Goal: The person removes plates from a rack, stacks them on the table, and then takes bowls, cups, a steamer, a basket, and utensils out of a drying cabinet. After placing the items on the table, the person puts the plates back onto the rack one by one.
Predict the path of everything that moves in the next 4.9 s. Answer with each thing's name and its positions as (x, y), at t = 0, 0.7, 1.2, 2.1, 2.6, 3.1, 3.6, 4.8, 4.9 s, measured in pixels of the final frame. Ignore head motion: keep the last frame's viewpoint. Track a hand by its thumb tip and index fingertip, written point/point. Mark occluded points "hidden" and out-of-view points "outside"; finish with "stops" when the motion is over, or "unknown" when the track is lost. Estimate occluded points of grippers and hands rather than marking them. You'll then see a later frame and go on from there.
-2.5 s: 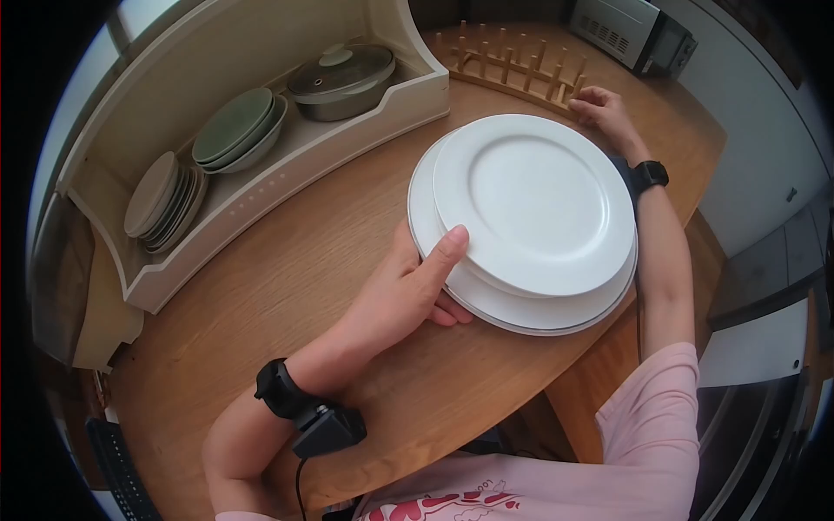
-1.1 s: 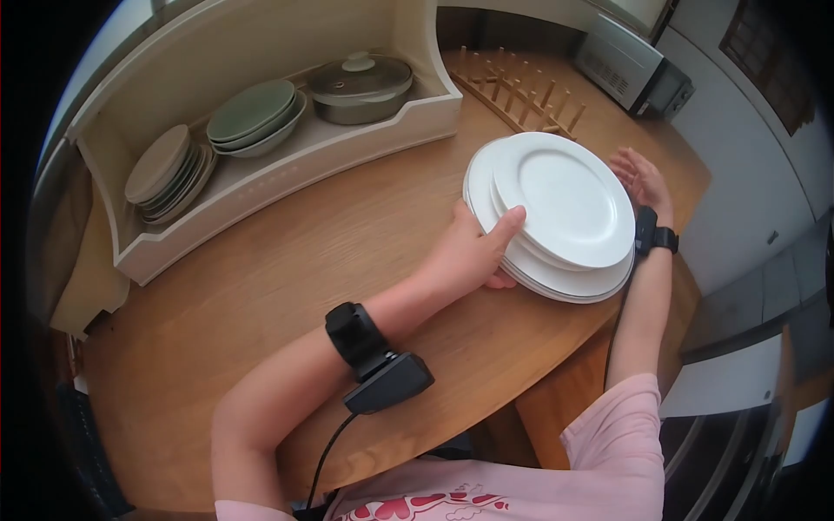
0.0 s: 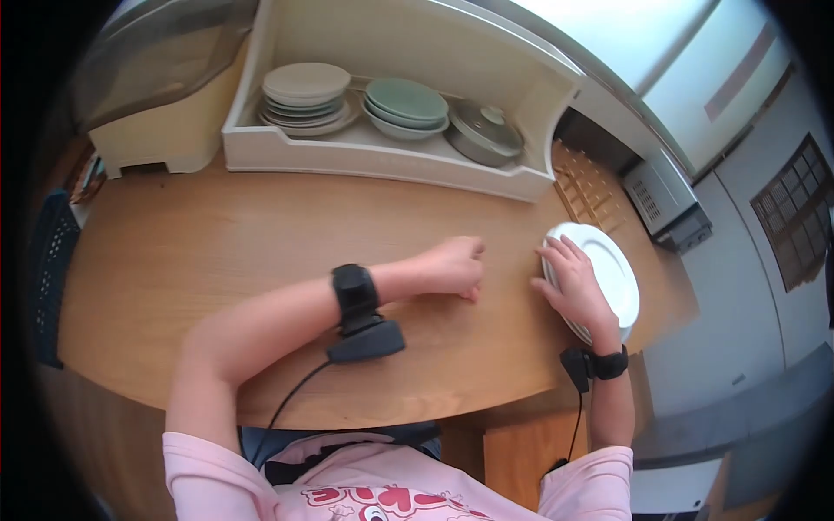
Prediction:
left hand: (474, 266)/(481, 251) (329, 217)/(334, 218) (315, 173)/(321, 173) (287, 98)/(270, 85) (298, 90)/(274, 81) stops
right hand: (545, 279)/(543, 250) (551, 276)/(550, 250) (567, 301)/(579, 254) (567, 279)/(587, 233) (414, 185)/(422, 160) (490, 134)/(517, 140) (494, 134)/(504, 148) (491, 143)/(504, 124) (500, 132)/(514, 130)

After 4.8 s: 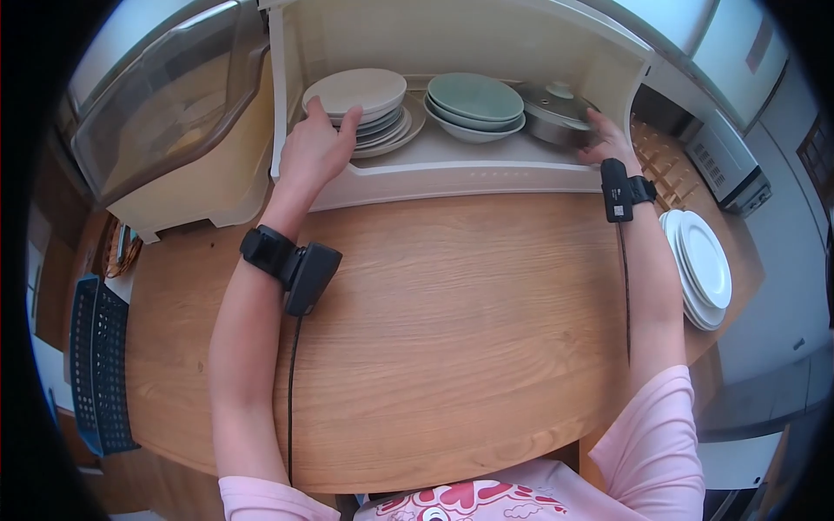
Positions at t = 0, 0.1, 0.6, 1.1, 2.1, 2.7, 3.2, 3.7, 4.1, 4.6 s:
pair of shallow white bowls: (354, 94) (354, 94) (355, 94) (357, 97) (455, 90) (605, 228) (615, 244) (615, 237) (610, 236) (605, 236)
stack of light blue saucers: (375, 124) (375, 124) (375, 124) (375, 124) (375, 124) (375, 124) (358, 112) (360, 109) (361, 89) (553, 214)
left hand: (356, 110)/(311, 103) (352, 106)/(309, 100) (331, 101)/(332, 125) (324, 110)/(333, 125) (400, 94)/(415, 87) (398, 91)/(372, 77) (337, 113)/(313, 127) (334, 105)/(329, 114) (335, 87)/(332, 99) (546, 181)/(529, 175)
right hand: (572, 134)/(579, 110) (578, 120)/(587, 114) (578, 120)/(580, 116) (575, 116)/(578, 124) (546, 118)/(536, 123) (638, 234)/(624, 228) (649, 240)/(640, 243) (648, 239)/(640, 246) (646, 242)/(634, 241) (642, 237)/(628, 236)

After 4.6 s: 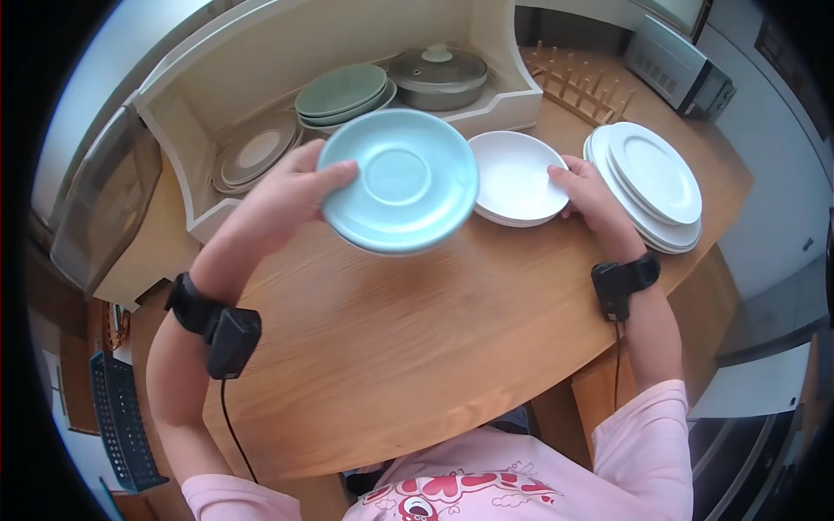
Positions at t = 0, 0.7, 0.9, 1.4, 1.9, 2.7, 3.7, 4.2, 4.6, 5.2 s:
pair of shallow white bowls: (516, 177) (520, 160) (533, 141) (530, 152) (529, 168) (524, 176) (524, 176) (518, 177) (516, 175) (541, 143)
stack of light blue saucers: (397, 180) (415, 240) (426, 234) (499, 209) (499, 232) stops
gray striped plates: (257, 151) (257, 151) (257, 151) (257, 151) (257, 151) (260, 148) (257, 144) (260, 139) (395, 298) (484, 209)
left hand: (355, 156)/(361, 152) (386, 215)/(384, 206) (397, 213)/(393, 209) (473, 181)/(465, 187) (459, 173)/(457, 186) (241, 162)/(229, 172) (228, 150)/(231, 153) (215, 132)/(222, 133) (362, 257)/(362, 237) (438, 176)/(438, 175)
right hand: (550, 167)/(538, 170) (561, 159)/(549, 160) (572, 152)/(559, 148) (574, 145)/(564, 143) (571, 149)/(563, 145) (562, 154)/(554, 151) (561, 153)/(552, 153) (559, 152)/(551, 155) (557, 153)/(549, 159) (562, 140)/(548, 158)

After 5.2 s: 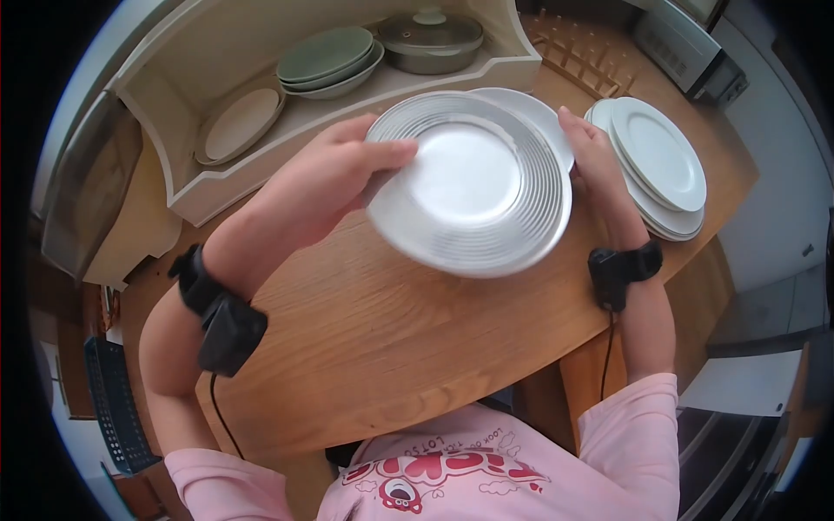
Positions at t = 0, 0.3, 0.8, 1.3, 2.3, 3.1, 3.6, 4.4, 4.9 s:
pair of shallow white bowls: (537, 111) (567, 166) (548, 176) (503, 200) (485, 204) stops
gray striped plates: (467, 180) (497, 136) (493, 131) (495, 139) stops
beige plate with white plate on top: (241, 125) (241, 125) (241, 125) (241, 125) (241, 122) (226, 120) (209, 111) (428, 347) (463, 320)
left hand: (414, 143)/(418, 142) (464, 102)/(457, 112) (462, 98)/(441, 96) (450, 108)/(431, 113) (206, 151)/(200, 152) (180, 140)/(183, 138) (156, 139)/(157, 128) (347, 289)/(374, 256) (384, 270)/(406, 240)

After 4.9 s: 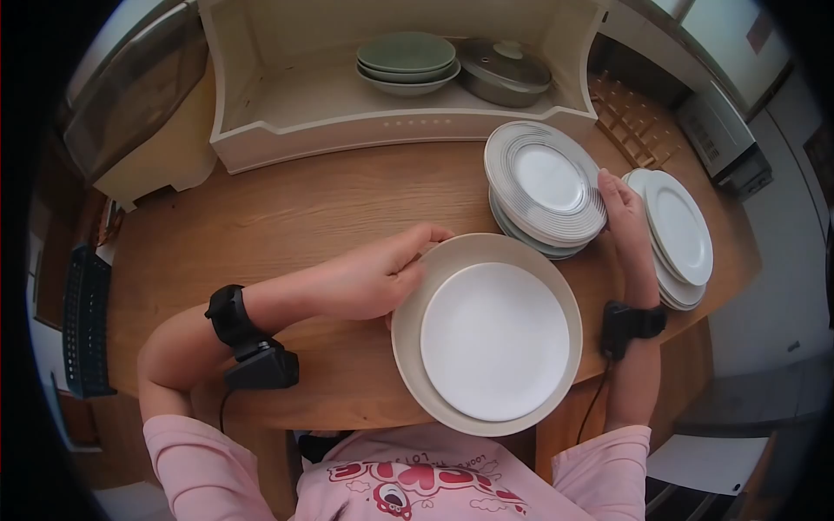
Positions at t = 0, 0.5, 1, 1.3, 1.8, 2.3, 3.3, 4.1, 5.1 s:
pair of shallow white bowls: (534, 238) (552, 232) (530, 201) (523, 199) stops
stack of light blue saucers: (524, 238) (509, 211) (512, 194) stops
gray striped plates: (546, 181) (547, 173) (552, 162) stops
beige plate with white plate on top: (487, 333) (502, 315) (522, 299) (520, 299) (515, 302) (451, 306) stops
pair of mint green bowls: (407, 56) (407, 56) (407, 56) (407, 56) (407, 56) (407, 56) (415, 54) (411, 41) (520, 290)
left hand: (426, 269)/(449, 247) (447, 240)/(470, 222) (474, 226)/(490, 224) (479, 223)/(488, 225) (474, 228)/(478, 230) (462, 140)/(461, 137) (392, 54)/(384, 75) (359, 40)/(357, 52) (472, 232)/(447, 249)

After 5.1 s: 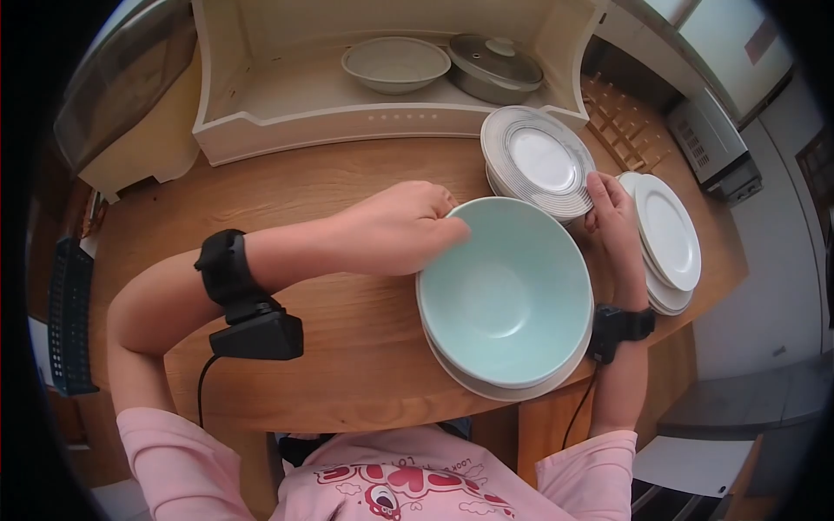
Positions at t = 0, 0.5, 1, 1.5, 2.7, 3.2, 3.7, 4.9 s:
pair of mint green bowls: (504, 292) (526, 305) stops
white bowl with patterned rim: (395, 64) (395, 64) (395, 64) (395, 64) (374, 184) (401, 181) (413, 176) (413, 176)
left hand: (456, 232)/(430, 248) (490, 245)/(481, 256) (488, 236)/(465, 248) (361, 58)/(341, 56) (303, 152)/(316, 159) (341, 169)/(352, 180) (388, 68)/(375, 64) (485, 68)/(487, 80)

